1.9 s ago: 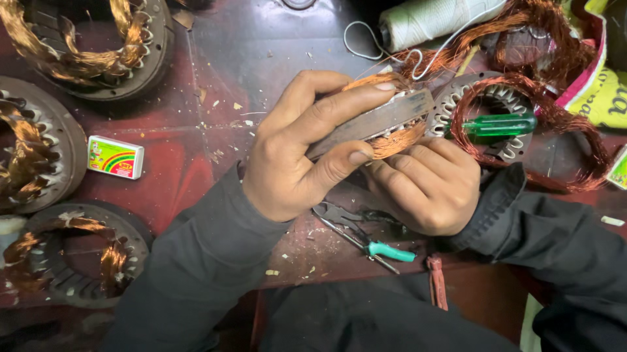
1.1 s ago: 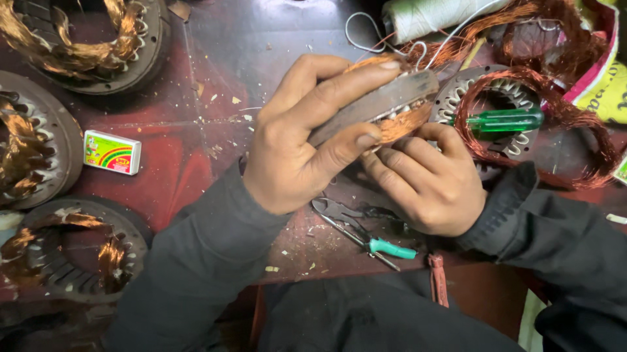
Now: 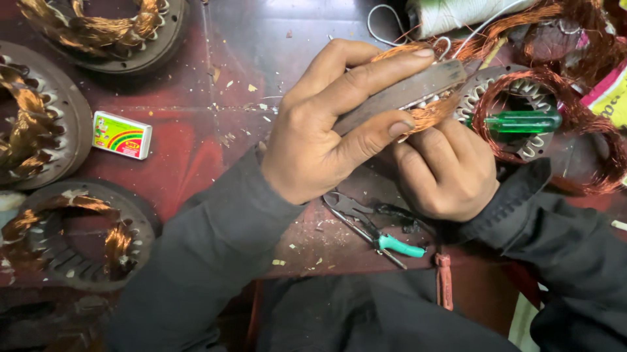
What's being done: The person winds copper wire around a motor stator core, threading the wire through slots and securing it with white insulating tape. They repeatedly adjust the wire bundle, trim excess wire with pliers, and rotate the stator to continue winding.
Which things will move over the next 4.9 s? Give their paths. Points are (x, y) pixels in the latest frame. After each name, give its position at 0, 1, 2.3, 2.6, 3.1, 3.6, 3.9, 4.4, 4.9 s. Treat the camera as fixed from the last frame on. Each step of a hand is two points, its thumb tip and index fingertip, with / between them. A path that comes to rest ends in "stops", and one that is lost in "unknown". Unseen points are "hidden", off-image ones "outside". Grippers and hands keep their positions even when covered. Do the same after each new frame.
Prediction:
copper-wound stator core: (404, 95) (401, 83) (399, 76) (398, 72) (386, 71) (377, 96) (388, 104) (387, 95) (393, 140)
left hand: (409, 126)/(408, 61) (402, 114)/(398, 52) (393, 111)/(397, 46) (389, 109)/(390, 47) (374, 108)/(377, 46) (374, 129)/(331, 30) (395, 154)/(344, 27) (389, 158)/(359, 84) (376, 220)/(370, 117)
right hand: (406, 148)/(398, 132) (401, 143)/(391, 122) (387, 128)/(394, 125) (385, 124)/(395, 127) (399, 154)/(390, 147) (393, 202)/(397, 196) (420, 166)/(422, 151) (405, 198)/(390, 171) (414, 185)/(407, 154)

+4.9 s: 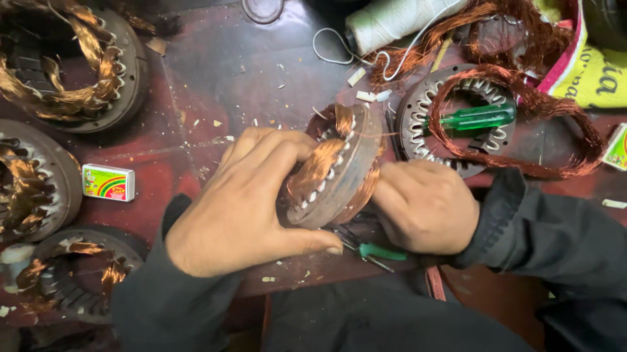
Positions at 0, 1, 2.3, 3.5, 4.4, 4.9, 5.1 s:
copper-wound stator core: (338, 168) (334, 150) (336, 152) (347, 152) (344, 154) (340, 141) (328, 127)
pliers with teal handle: (364, 241) (364, 241) (364, 241) (357, 205) (371, 229) stops
thin white insulating strip: (364, 256) (364, 256) (364, 256) (337, 206) (351, 261) (363, 305) (371, 267)
left hand: (332, 245)/(314, 150) (332, 218)/(303, 137) (337, 214)/(301, 128) (347, 195)/(323, 130) (356, 198)/(326, 128) (346, 186)/(317, 126) (319, 146)/(305, 100)
right hand: (379, 203)/(364, 176) (382, 193)/(366, 168) (352, 272)/(370, 239) (353, 257)/(340, 222) (324, 284)/(300, 257) (388, 301)/(361, 296) (439, 265)/(423, 249)

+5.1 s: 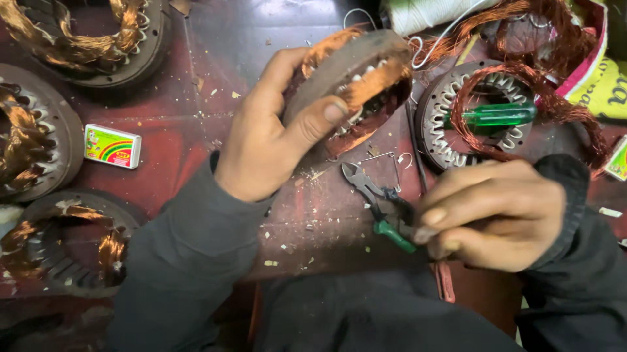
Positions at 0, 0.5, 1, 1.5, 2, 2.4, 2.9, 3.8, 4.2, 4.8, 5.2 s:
copper-wound stator core: (351, 90) (352, 85) (364, 95) (360, 100) (362, 102) (357, 104) (367, 117) (361, 112) (355, 104) (351, 110) (357, 121)
thin white insulating strip: (380, 240) (404, 157) (372, 141) (371, 141) (369, 140) (372, 148) hidden hidden (367, 143) (368, 149) (384, 161)
left hand: (343, 106)/(327, 63) (337, 100)/(329, 47) (367, 135)/(336, 69) (364, 140)/(338, 78) (363, 132)/(336, 81) (353, 130)/(331, 76) (379, 172)/(318, 106) (370, 173)/(319, 109) (357, 158)/(320, 102) (354, 178)/(315, 113) (346, 191)/(328, 103)
right hand: (450, 236)/(438, 217) (419, 180)/(413, 142) (382, 163)/(378, 138) (379, 168)/(382, 156) (369, 173)/(363, 152) (380, 173)/(373, 138) (391, 178)/(397, 168) (386, 176)/(382, 157) (387, 175)/(375, 146) (384, 173)/(378, 148) (386, 177)/(381, 148)

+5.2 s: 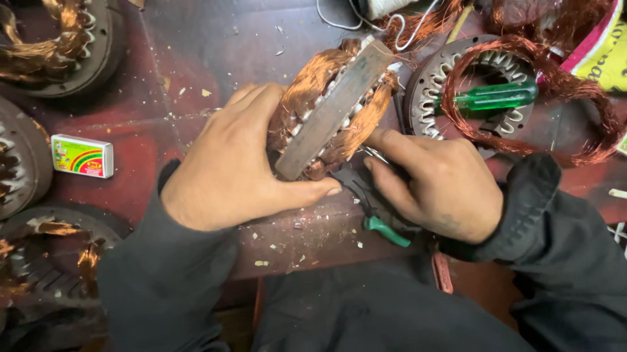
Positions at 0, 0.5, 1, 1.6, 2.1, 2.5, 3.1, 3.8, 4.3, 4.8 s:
copper-wound stator core: (335, 110) (350, 115) (343, 107) (343, 97) (331, 99) (348, 106) (332, 98) (315, 93) (321, 102) (315, 87)
thin white insulating strip: (369, 152) hidden hidden (369, 143) (358, 140) (371, 151) hidden hidden hidden hidden
left hand: (327, 188)/(302, 91) (339, 182)/(309, 99) (344, 182)/(305, 105) (345, 178)/(310, 90) (344, 179)/(310, 84) (363, 201)/(303, 64) (351, 142)/(300, 46) (330, 138)/(282, 49) (337, 160)/(300, 52) (311, 125)/(289, 33)
right hand: (373, 169)/(366, 138) (377, 167)/(371, 146) (371, 165)/(373, 149) (366, 153)/(371, 143) (360, 151)/(354, 136) (364, 160)/(368, 139) (359, 147)/(358, 140) (353, 153)/(354, 142) (367, 169)/(364, 149) (361, 172)/(358, 144)

